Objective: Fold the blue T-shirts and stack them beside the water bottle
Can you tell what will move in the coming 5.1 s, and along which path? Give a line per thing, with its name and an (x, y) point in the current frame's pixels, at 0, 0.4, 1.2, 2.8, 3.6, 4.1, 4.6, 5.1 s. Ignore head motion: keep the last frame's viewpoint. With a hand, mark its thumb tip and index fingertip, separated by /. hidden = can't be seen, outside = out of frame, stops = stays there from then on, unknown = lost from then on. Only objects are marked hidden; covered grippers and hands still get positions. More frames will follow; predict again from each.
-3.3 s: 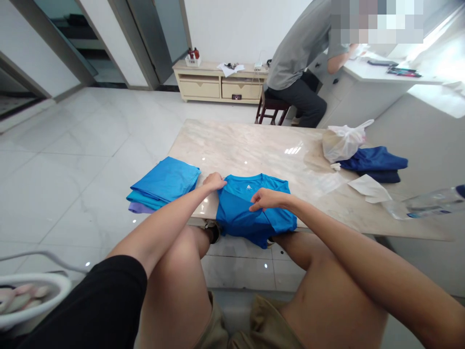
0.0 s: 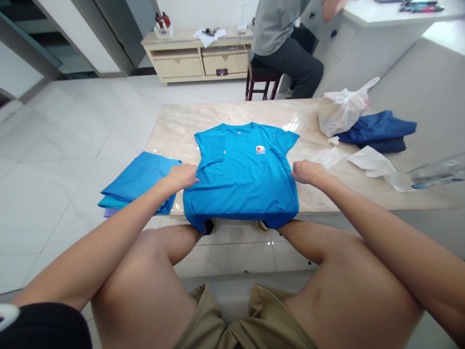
bright blue T-shirt with white logos: (242, 174) (242, 174) (246, 177) (243, 182) (244, 183) stops
right hand: (290, 176)/(293, 173) (276, 190)/(278, 186) (280, 160)/(287, 156) (318, 155)/(318, 159) (329, 150)/(328, 156) (324, 151)/(324, 156) (282, 141)/(281, 152) (295, 155)/(296, 161)

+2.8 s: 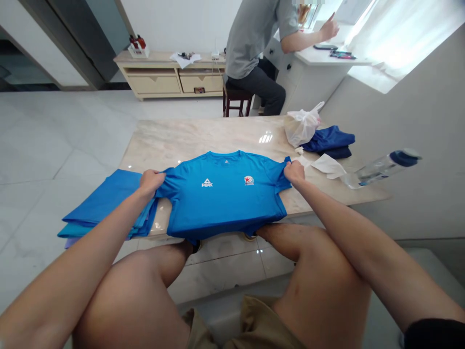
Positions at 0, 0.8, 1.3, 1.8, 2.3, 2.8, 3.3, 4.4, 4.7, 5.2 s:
left hand: (171, 175)/(166, 178) (154, 171)/(152, 176) (155, 169)/(155, 174) (167, 167)/(166, 171) (197, 162)/(195, 170) (190, 169)/(181, 164) (195, 164)/(189, 160) (181, 207)/(189, 199) (194, 203)/(190, 199) (183, 230)/(182, 225)
right hand: (288, 163)/(289, 167) (296, 159)/(297, 164) (293, 160)/(294, 165) (257, 154)/(258, 163) (270, 165)/(271, 171) (267, 166)/(271, 160) (253, 156)/(257, 153) (258, 194)/(254, 184) (255, 190)/(253, 186) (276, 210)/(274, 204)

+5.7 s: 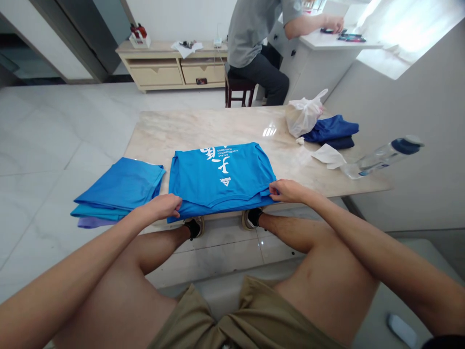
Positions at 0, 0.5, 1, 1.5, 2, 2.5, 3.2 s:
bright blue T-shirt with white logos: (222, 179) (224, 179) (223, 179) (226, 179) (219, 183) (219, 185) (200, 188)
left hand: (177, 215)/(176, 213) (181, 202)/(180, 198) (195, 200)/(196, 203) (220, 201)/(220, 197) (281, 196)/(268, 189) (275, 199)/(271, 198) (207, 205)/(198, 204)
right hand: (272, 196)/(273, 196) (274, 184)/(273, 180) (257, 193)/(257, 193) (268, 171)/(266, 174) (273, 188)/(274, 188) (260, 164)/(265, 170) unknown

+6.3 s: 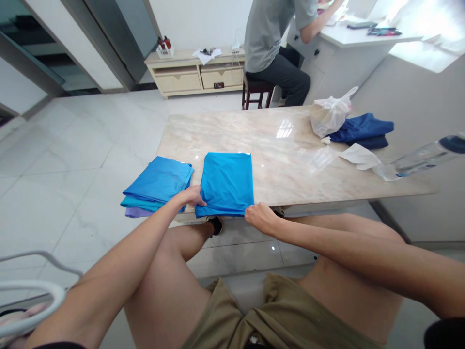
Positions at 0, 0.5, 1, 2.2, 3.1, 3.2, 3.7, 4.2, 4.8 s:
bright blue T-shirt with white logos: (227, 183) (225, 186) (226, 187) (242, 174) (243, 185) (243, 185) (243, 188) stops
right hand: (252, 219)/(251, 225) (248, 178)/(251, 179) (245, 180)/(252, 180) (266, 146)/(274, 150) (266, 196)/(274, 191) (261, 198)/(265, 193) (249, 187)/(250, 187) (241, 190)/(239, 175) (253, 174)/(254, 170)

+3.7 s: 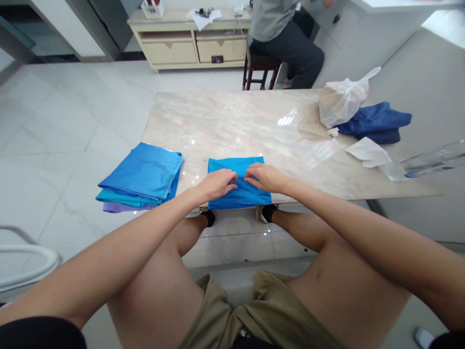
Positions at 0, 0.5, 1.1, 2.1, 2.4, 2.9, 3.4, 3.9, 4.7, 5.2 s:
bright blue T-shirt with white logos: (239, 183) (239, 184) (237, 185) (308, 170) (350, 174) (348, 168) (352, 171) stops
light-to-dark blue gradient T-shirt: (143, 172) (143, 172) (143, 172) (143, 172) (143, 172) (143, 172) (143, 172) (143, 172) (154, 174) (157, 165)
left hand: (236, 189)/(236, 184) (237, 201)/(240, 176) (212, 180)/(207, 176) (271, 167)/(262, 161) (272, 167)/(262, 162) (261, 168)/(253, 165) (232, 183)/(230, 181) (175, 179)/(174, 173) (135, 171)/(140, 174) (114, 134)/(119, 142)
right hand: (246, 182)/(246, 182) (237, 184)/(235, 167) (251, 167)/(252, 162) (290, 174)/(287, 161) (330, 174)/(327, 162) (321, 178)/(330, 163) (291, 170)/(290, 161) (220, 166)/(223, 156) (173, 177)/(166, 166) (171, 165)/(157, 140)

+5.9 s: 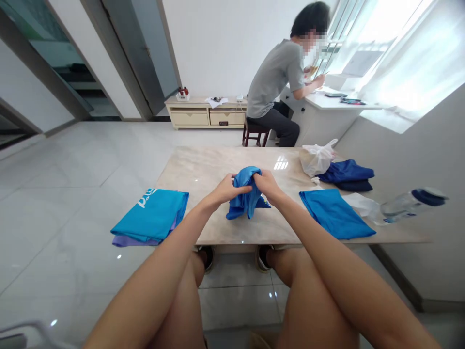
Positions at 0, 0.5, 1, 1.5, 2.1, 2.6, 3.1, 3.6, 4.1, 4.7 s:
light-to-dark blue gradient T-shirt: (246, 193) (245, 194) (239, 197) (241, 210) (236, 210) (248, 217) (230, 216) (229, 217) (221, 212) (228, 207)
left hand: (251, 185)/(242, 179) (227, 174)/(228, 174) (214, 162)/(217, 170) (211, 163)/(208, 178) (182, 166)/(182, 177) (244, 193)/(233, 177) (226, 172)/(220, 174) (204, 194)/(194, 195) (218, 178)/(219, 181) (205, 167)/(204, 174)
right hand: (252, 175)/(249, 179) (257, 175)/(258, 181) (262, 167)/(264, 178) (264, 174)/(268, 181) (284, 179)/(280, 182) (251, 156)/(248, 165) (228, 218)/(233, 199) (248, 190)/(245, 194) (222, 178)/(227, 168) (242, 208)/(246, 210)

